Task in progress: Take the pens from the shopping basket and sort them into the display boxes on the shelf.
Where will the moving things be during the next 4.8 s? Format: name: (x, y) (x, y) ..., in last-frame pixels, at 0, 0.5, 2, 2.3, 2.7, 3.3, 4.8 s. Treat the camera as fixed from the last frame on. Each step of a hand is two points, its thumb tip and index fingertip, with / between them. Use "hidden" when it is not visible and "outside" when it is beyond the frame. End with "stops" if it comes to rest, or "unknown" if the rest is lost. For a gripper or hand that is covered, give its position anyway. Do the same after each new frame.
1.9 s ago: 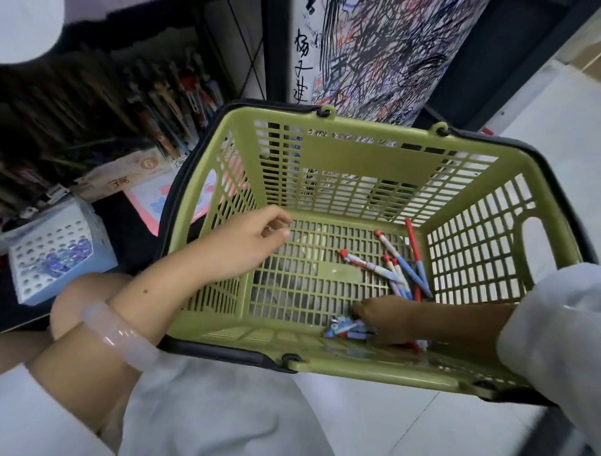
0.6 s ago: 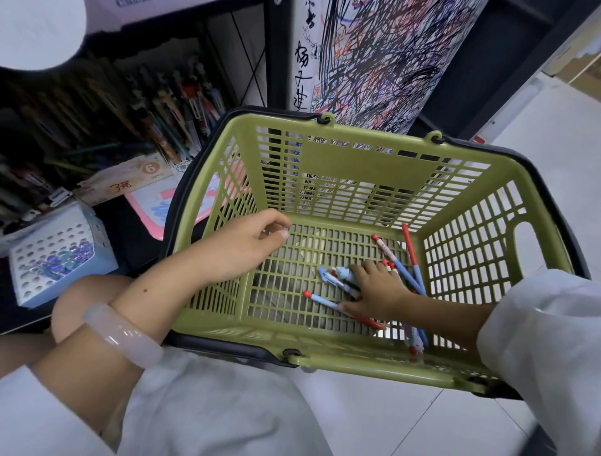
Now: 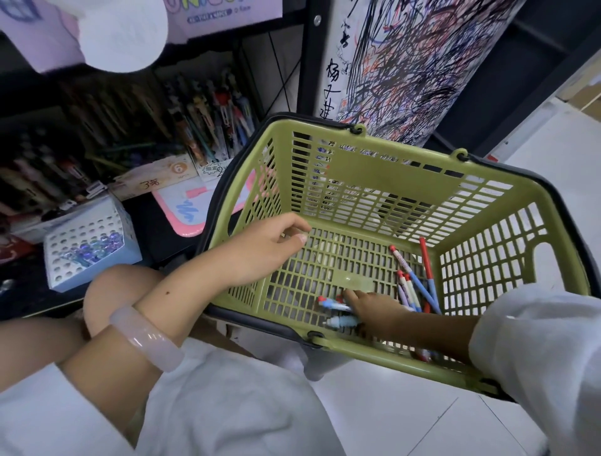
light blue unicorn pen: (343, 322) (265, 133) outside outside stops
blue retractable eraser pen: (338, 306) (281, 126) outside outside outside hidden hidden
red and blue pen: (336, 304) (261, 167) outside outside outside hidden outside
red and white retractable eraser pen: hidden (241, 140) outside outside outside hidden outside
left hand: (309, 232)/(319, 229) (250, 167)/(257, 153) outside outside outside unknown
right hand: (355, 320)/(345, 297) (232, 147)/(220, 150) outside outside outside unknown

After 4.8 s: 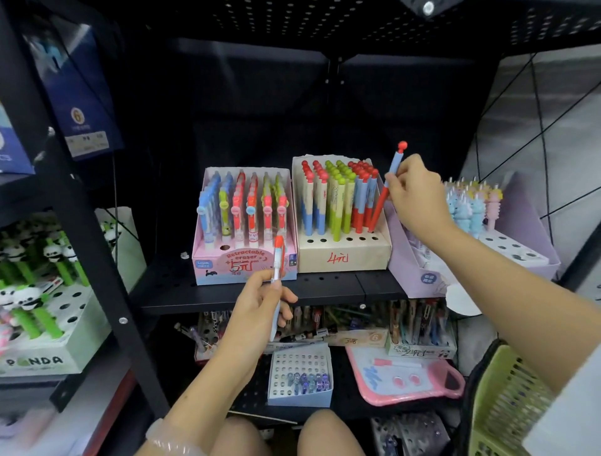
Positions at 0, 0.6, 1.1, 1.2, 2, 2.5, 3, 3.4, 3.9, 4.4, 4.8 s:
red and blue pen: (387, 186) (375, 195) (374, 202) stops
red and white retractable eraser pen: (276, 285) (280, 283) (270, 255) (251, 218) (222, 219) stops
white and blue pen with red top: hidden hidden hidden hidden hidden hidden outside outside outside outside (595, 345)
red and blue pen: hidden hidden hidden hidden hidden hidden hidden hidden outside (573, 368) (520, 330)
cream and blue pen with red top: hidden hidden hidden hidden hidden hidden hidden hidden hidden (563, 410) (479, 351)
purple unicorn pen: hidden hidden hidden hidden hidden hidden outside outside outside outside (527, 452)
left hand: (278, 279)/(288, 277) (281, 277)/(293, 273) (252, 275)/(269, 263) (227, 277)/(240, 265) (222, 292)/(232, 275) (458, 343)/(478, 337) outside outside outside (590, 452)/(598, 435) (501, 373)/(506, 393)
right hand: (389, 169)/(397, 176) (362, 202)/(368, 214) (272, 203)/(271, 203) (261, 164)/(265, 165) (215, 207)/(226, 184) (482, 310)/(467, 304) outside outside outside (572, 379)/(548, 379) (553, 364)/(532, 366)

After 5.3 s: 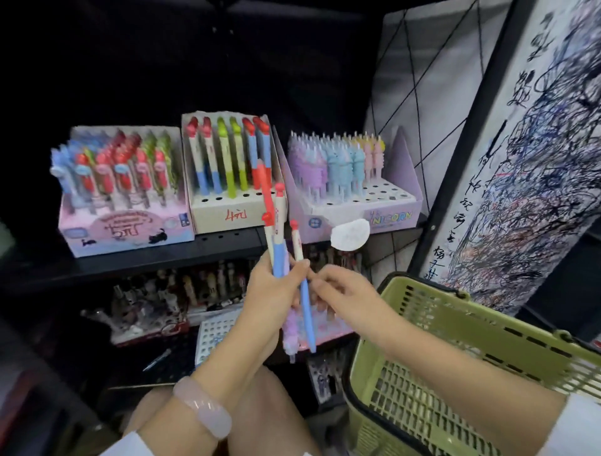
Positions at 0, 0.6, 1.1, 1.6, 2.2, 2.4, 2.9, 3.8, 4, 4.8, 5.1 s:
white and blue pen with red top: (303, 287) (229, 215) (203, 158) (202, 149) (202, 157) (202, 157) (202, 157) (202, 157) hidden hidden hidden
red and blue pen: (267, 202) (156, 187) (146, 212) (146, 212) (238, 165) (277, 144) (270, 162) stops
white and blue pen with pink top: (279, 230) (173, 214) (147, 234) (141, 227) (159, 213) (169, 217) (171, 221) (225, 145) (217, 160) (212, 164) (212, 164)
cream and blue pen with red top: (270, 246) (160, 230) (130, 245) (127, 240) (148, 225) (158, 227) (158, 232) (157, 246) (155, 244) (183, 252) (251, 160)
purple unicorn pen: (290, 320) (176, 300) (137, 313) (141, 310) (172, 295) (183, 295) (182, 296) (176, 301) (173, 299) (182, 304) (186, 299)
left hand: (304, 259)/(298, 268) (202, 239)/(208, 254) (169, 251)/(181, 253) (173, 250)/(187, 250) (181, 228)/(194, 248) (187, 230)/(194, 248) (190, 234)/(189, 253) (186, 242)/(179, 259) (185, 241)/(176, 260) (204, 246)/(210, 241) (198, 247)/(211, 254)
right hand: (308, 281)/(305, 290) (236, 183)/(234, 193) (203, 150)/(207, 157) (193, 162)/(206, 156) (241, 173)/(243, 172) (268, 152)/(273, 154) (277, 186)/(278, 189) (225, 131)/(225, 140) (213, 150)/(220, 159) (170, 213)/(184, 234) (256, 127)/(255, 142)

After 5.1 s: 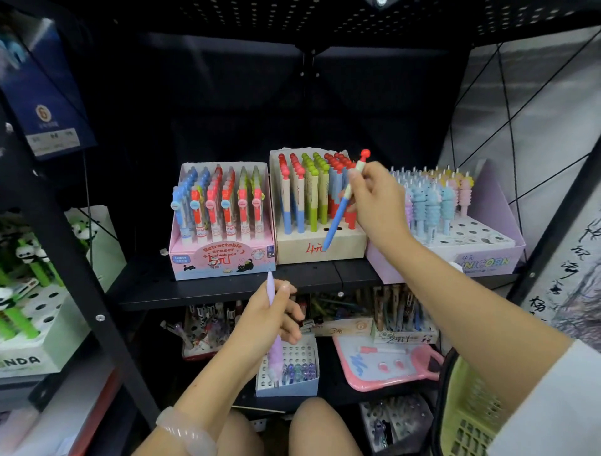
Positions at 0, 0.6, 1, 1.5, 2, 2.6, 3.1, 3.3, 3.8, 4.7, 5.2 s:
cream and blue pen with red top: (345, 200) (336, 184) (328, 200) stops
purple unicorn pen: (274, 334) (276, 329) (281, 302) (336, 256) (442, 197) (415, 208) (415, 214) stops
red and blue pen: hidden hidden hidden hidden hidden hidden outside outside outside (411, 225) (348, 194)
left hand: (287, 281)/(297, 290) (286, 274)/(290, 296) (259, 260)/(289, 272) (298, 249)/(338, 247) (392, 274)/(388, 249) (410, 282)/(408, 250) (512, 364)/(520, 350) (559, 433)/(557, 421) outside (355, 286)/(358, 279) (308, 280)/(314, 268)
right hand: (351, 169)/(350, 183) (337, 152)/(343, 168) (321, 199)/(330, 212) (334, 263)/(327, 245) (445, 176)/(444, 190) (415, 203)/(421, 177) (518, 328)/(500, 323) outside outside (387, 205)/(390, 211) (345, 189)/(352, 200)

